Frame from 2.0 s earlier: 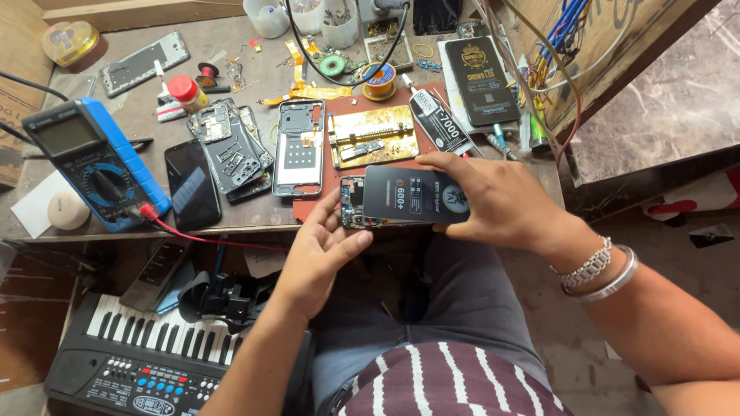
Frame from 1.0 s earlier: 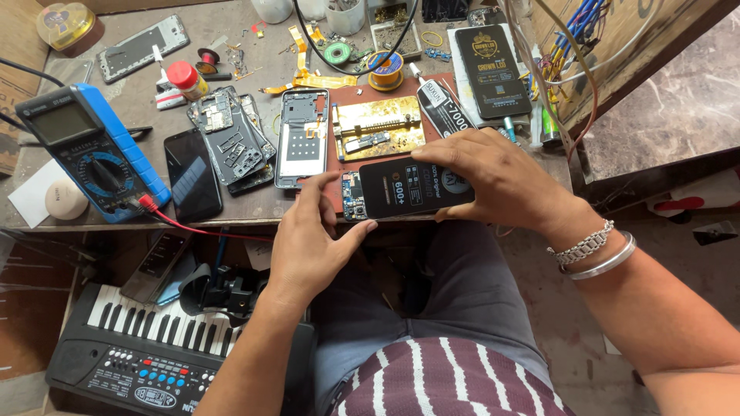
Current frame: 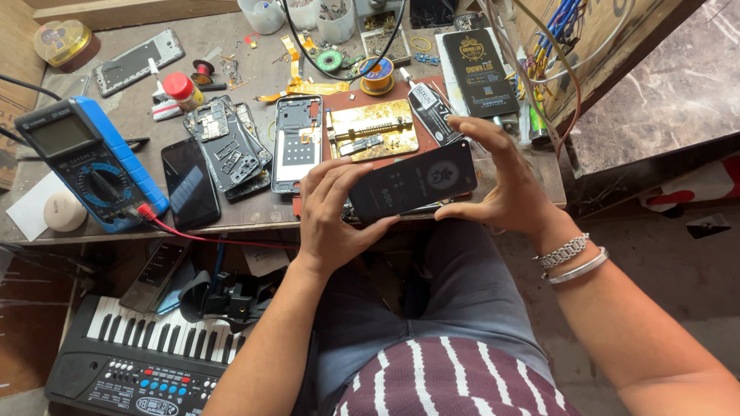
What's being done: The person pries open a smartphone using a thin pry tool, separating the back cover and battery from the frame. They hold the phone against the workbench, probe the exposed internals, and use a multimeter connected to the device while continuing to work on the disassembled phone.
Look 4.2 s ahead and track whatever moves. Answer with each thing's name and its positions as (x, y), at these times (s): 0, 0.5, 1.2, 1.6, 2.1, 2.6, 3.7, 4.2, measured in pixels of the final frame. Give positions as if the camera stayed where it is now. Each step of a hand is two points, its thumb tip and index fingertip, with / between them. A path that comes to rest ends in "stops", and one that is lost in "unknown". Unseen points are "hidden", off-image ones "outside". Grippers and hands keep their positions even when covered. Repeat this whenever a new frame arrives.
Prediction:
black phone display panel with printed film: (412, 183) (415, 198) (417, 212) (411, 209) (407, 210) (415, 205) (416, 198) (413, 187)
left hand: (391, 216)/(368, 166) (394, 225)/(371, 183) (397, 234)/(373, 191) (395, 231)/(368, 184) (399, 231)/(348, 179) (376, 255)/(335, 209) (399, 266)/(366, 215) (394, 265)/(367, 212)
right hand: (440, 218)/(462, 127) (446, 219)/(456, 156) (439, 231)/(445, 179) (428, 226)/(436, 175) (419, 232)/(435, 174) (429, 230)/(461, 159) (430, 219)/(468, 158) (438, 216)/(473, 164)

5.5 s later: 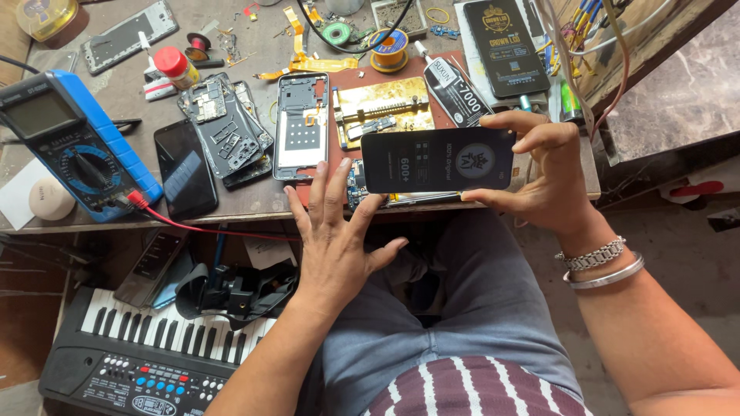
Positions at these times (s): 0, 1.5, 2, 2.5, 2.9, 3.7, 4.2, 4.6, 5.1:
left hand: (401, 244)/(380, 197) (408, 247)/(380, 197) (409, 252)/(381, 203) (411, 247)/(381, 190) (407, 245)/(380, 195) (401, 248)/(365, 200) (392, 238)/(359, 186) (388, 236)/(362, 193) (389, 235)/(356, 190)
right hand: (471, 200)/(522, 142) (472, 201)/(524, 145) (472, 205)/(523, 148) (471, 204)/(524, 144) (472, 204)/(525, 146) (471, 206)/(527, 147) (472, 205)/(526, 149) (468, 208)/(518, 155) (460, 204)/(506, 155)

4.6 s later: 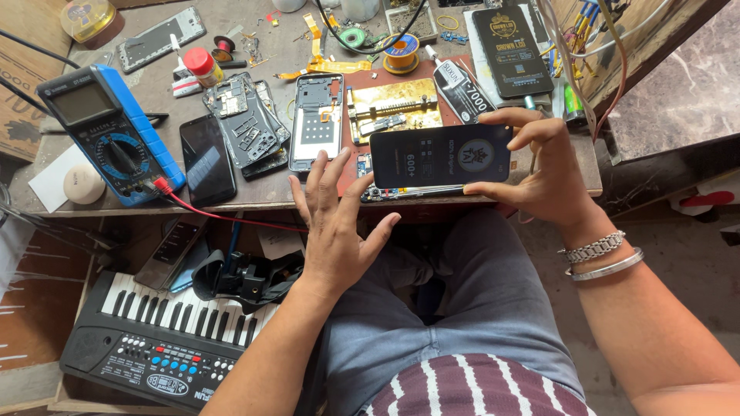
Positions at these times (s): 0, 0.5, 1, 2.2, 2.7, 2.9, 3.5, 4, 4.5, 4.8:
right hand: (472, 194)/(519, 141) (464, 190)/(508, 141) (467, 189)/(508, 145) (470, 191)/(523, 134) (473, 188)/(523, 127) stops

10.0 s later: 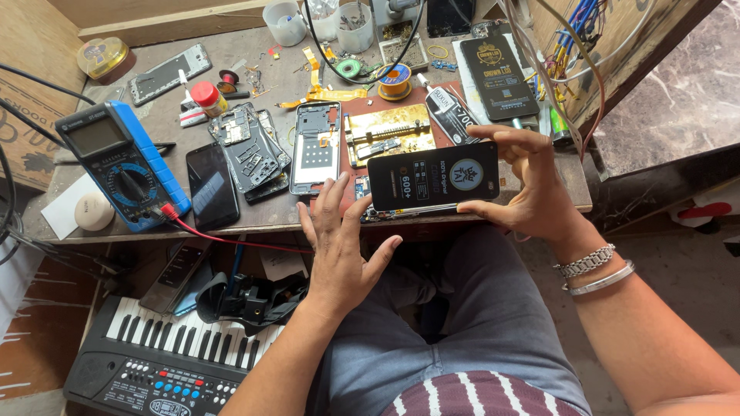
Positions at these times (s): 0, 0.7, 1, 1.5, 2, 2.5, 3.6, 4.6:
black phone display panel with printed film: (432, 177) (432, 177) (433, 177) (434, 179) (447, 168) (479, 174) (485, 181) (480, 181)
left hand: (399, 242)/(369, 196) (399, 243)/(369, 197) (399, 243)/(370, 198) (399, 243)/(370, 199) (395, 240)/(372, 201) (383, 228)/(373, 208) (390, 182)/(386, 176) (387, 180)/(378, 181)
right hand: (462, 211)/(495, 139) (461, 212)/(489, 139) (462, 211)/(489, 140) (463, 212)/(491, 140) (476, 203)/(513, 118) (506, 208)/(547, 129) (512, 213)/(552, 141) (507, 214)/(548, 149)

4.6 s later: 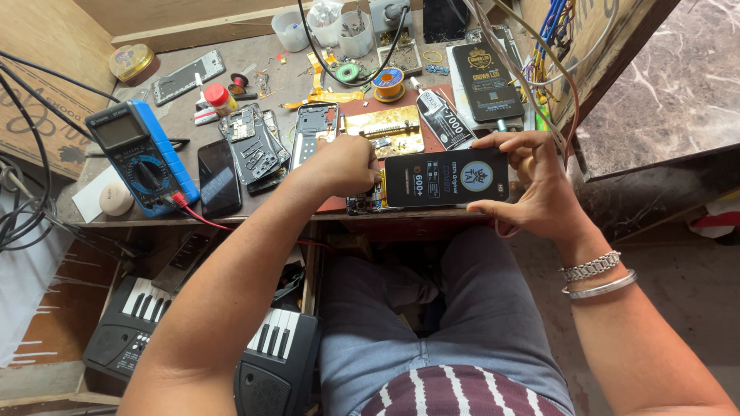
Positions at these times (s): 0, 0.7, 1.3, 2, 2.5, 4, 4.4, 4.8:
left hand: (372, 177)/(364, 178) (367, 196)/(373, 193) (372, 199)/(372, 197) (370, 196)/(369, 196) (367, 192)/(369, 190) (370, 195)/(370, 189) (366, 201)/(366, 197) (370, 200)/(370, 195)

